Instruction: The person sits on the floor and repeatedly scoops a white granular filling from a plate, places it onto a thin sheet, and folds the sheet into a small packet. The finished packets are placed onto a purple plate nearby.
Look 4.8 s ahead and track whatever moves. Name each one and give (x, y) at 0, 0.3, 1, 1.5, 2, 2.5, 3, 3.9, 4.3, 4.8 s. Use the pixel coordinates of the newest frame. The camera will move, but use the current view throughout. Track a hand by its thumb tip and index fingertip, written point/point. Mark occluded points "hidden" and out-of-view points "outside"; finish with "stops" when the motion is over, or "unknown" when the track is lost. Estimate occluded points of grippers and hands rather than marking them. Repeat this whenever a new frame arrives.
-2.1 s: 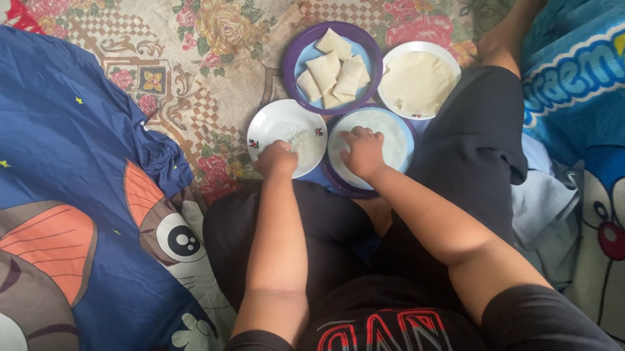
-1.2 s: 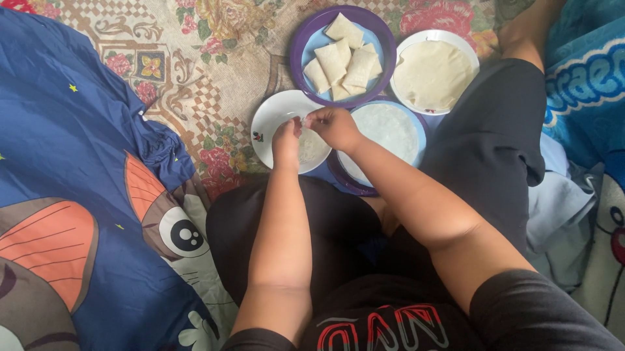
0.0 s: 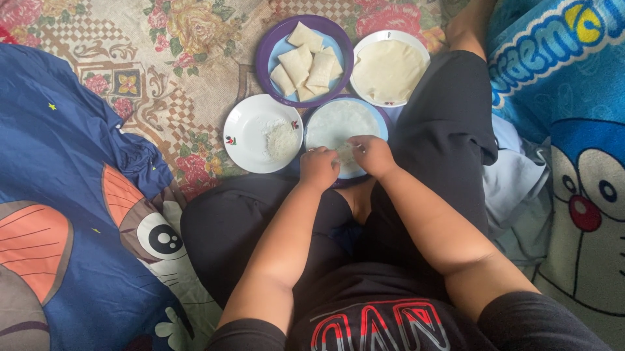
white shredded filling: (346, 153) (342, 155) (343, 156) (337, 157) (337, 157) (273, 134) (275, 134) (309, 129) (346, 149) (343, 153)
left hand: (335, 162)/(335, 157) (337, 163)/(331, 159) (325, 157)/(330, 156) (325, 146)/(323, 146) (267, 132)/(267, 132) (272, 148)/(273, 147) (276, 140)/(276, 133) (311, 131)/(312, 123) (338, 146)/(339, 142) (334, 152)/(332, 150)
right hand: (355, 147)/(350, 139) (353, 159)/(351, 151) (358, 149)/(356, 147) (347, 149)/(348, 142) (322, 143)/(324, 139) (288, 149)/(285, 140) (272, 128)/(270, 127) (310, 124)/(308, 123) (354, 152)/(351, 149) (353, 146)/(349, 142)

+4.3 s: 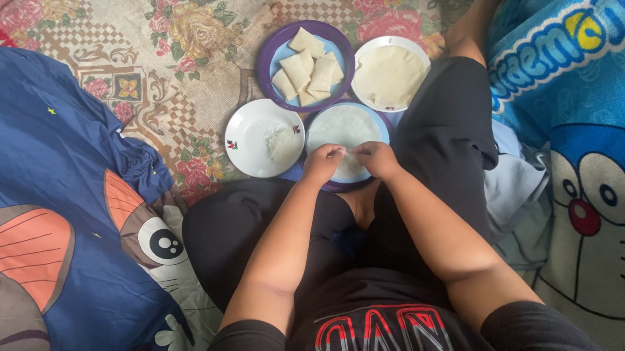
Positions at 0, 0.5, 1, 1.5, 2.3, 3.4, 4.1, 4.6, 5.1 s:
white shredded filling: (349, 153) (346, 157) (348, 159) (345, 160) (279, 143) (282, 132) (348, 157) stops
left hand: (341, 150)/(342, 146) (337, 156)/(335, 154) (341, 166)/(337, 152) (335, 163)/(339, 157) (276, 145)/(274, 141) (284, 139)/(286, 131) (336, 159)/(342, 147) (336, 155)/(338, 138) (337, 155)/(339, 155)
right hand: (358, 156)/(354, 153) (356, 150)/(352, 146) (358, 159)/(358, 150) (356, 151)/(350, 147) (310, 145)/(309, 141) (284, 131)/(281, 130) (354, 158)/(355, 156) (357, 151)/(349, 145) (348, 153)/(348, 147)

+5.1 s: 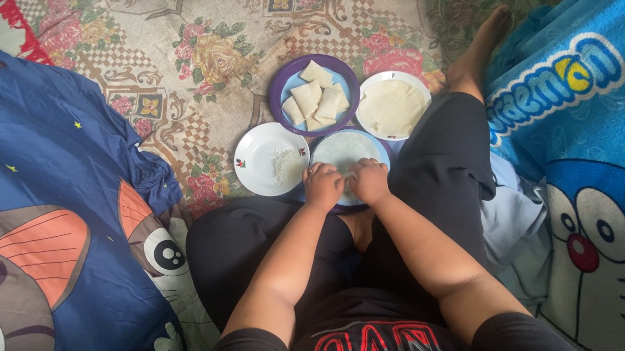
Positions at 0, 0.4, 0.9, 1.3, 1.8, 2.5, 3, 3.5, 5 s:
white shredded filling: (347, 181) (345, 184) (344, 185) (344, 185) (285, 164) (282, 156) (304, 154) (349, 182) (349, 186)
left hand: (340, 179)/(341, 179) (338, 175)/(339, 172) (336, 178)/(337, 178) (305, 161)/(306, 159) (281, 175)/(281, 168) (287, 172)/(288, 157) (307, 156)/(308, 150) (339, 181)/(339, 177) (334, 184)/(335, 175)
right hand: (351, 177)/(351, 172) (351, 174)/(351, 177) (352, 176)/(353, 176) (338, 170)/(338, 165) (299, 171)/(299, 166) (281, 154)/(279, 150) (305, 154)/(304, 151) (363, 179)/(362, 176) (362, 180)/(360, 178)

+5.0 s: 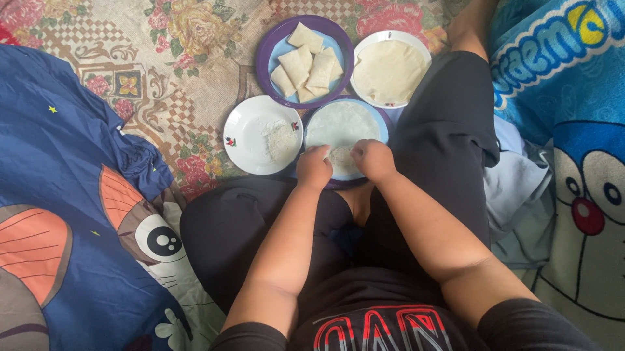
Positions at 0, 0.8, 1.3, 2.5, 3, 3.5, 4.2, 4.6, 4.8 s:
white shredded filling: (342, 158) (330, 157) (274, 140) (291, 127) (346, 155) (279, 138) (281, 132) (280, 140) (278, 138)
left hand: (326, 157)/(327, 147) (318, 148)/(317, 145) (275, 148)/(269, 138) (262, 119)/(290, 120) (329, 156)/(334, 143) (294, 152)/(293, 151) (278, 140)/(281, 133) (270, 130)/(264, 123) (271, 128)/(264, 121)
right hand: (355, 151)/(353, 149) (337, 145)/(337, 142) (300, 146)/(304, 147) (292, 125)/(288, 124) (355, 150)/(355, 148) (352, 152)/(349, 143) (319, 145)/(314, 136) (290, 149)/(286, 141) (289, 146)/(289, 146)

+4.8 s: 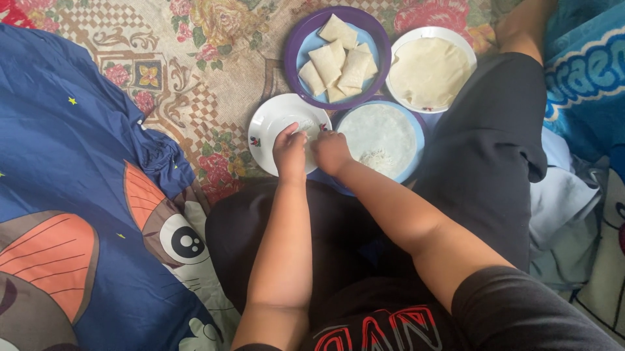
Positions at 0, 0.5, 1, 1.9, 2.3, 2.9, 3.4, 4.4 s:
white shredded filling: (309, 142) (304, 144) (309, 127) (376, 166) (377, 168) (380, 168) (380, 168) (309, 139)
left hand: (304, 134)/(296, 125) (295, 136)/(288, 128) (291, 124)/(301, 119) (364, 167)/(361, 155) (363, 172)/(367, 162) (362, 174)/(361, 153) (370, 168)/(367, 170) (314, 149)/(316, 148)
right hand: (317, 150)/(317, 149) (311, 148)/(310, 147) (313, 127)/(308, 122) (385, 159)/(381, 153) (387, 154)/(379, 151) (409, 153)/(403, 144) (394, 155)/(391, 151) (318, 149)/(326, 146)

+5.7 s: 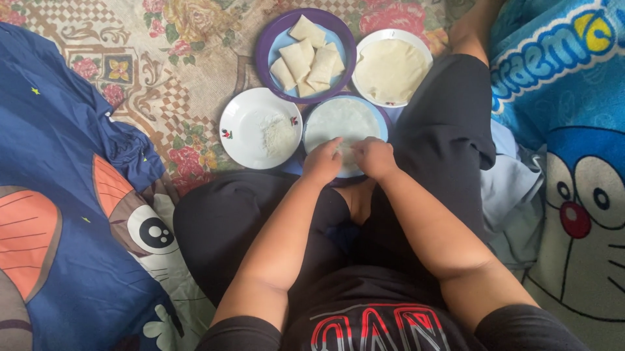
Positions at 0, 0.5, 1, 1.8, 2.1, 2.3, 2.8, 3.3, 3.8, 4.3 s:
white shredded filling: (348, 151) (340, 154) (340, 153) (277, 130) (284, 129) (281, 126) (297, 130) (336, 138) (347, 154) (346, 153)
left hand: (339, 149)/(341, 137) (325, 150)/(326, 140) (330, 155)/(331, 146) (275, 138)/(273, 131) (281, 141)/(278, 132) (273, 136)/(273, 126) (296, 137)/(298, 129) (328, 136)/(331, 131) (337, 152)/(337, 146) (337, 152)/(335, 151)
right hand: (354, 148)/(355, 148) (352, 148)/(354, 144) (346, 156)/(351, 151) (312, 143)/(315, 142) (285, 151)/(292, 147) (288, 143)/(292, 143) (299, 124)/(300, 127) (341, 128)/(341, 130) (356, 147)/(355, 146) (358, 153)/(356, 146)

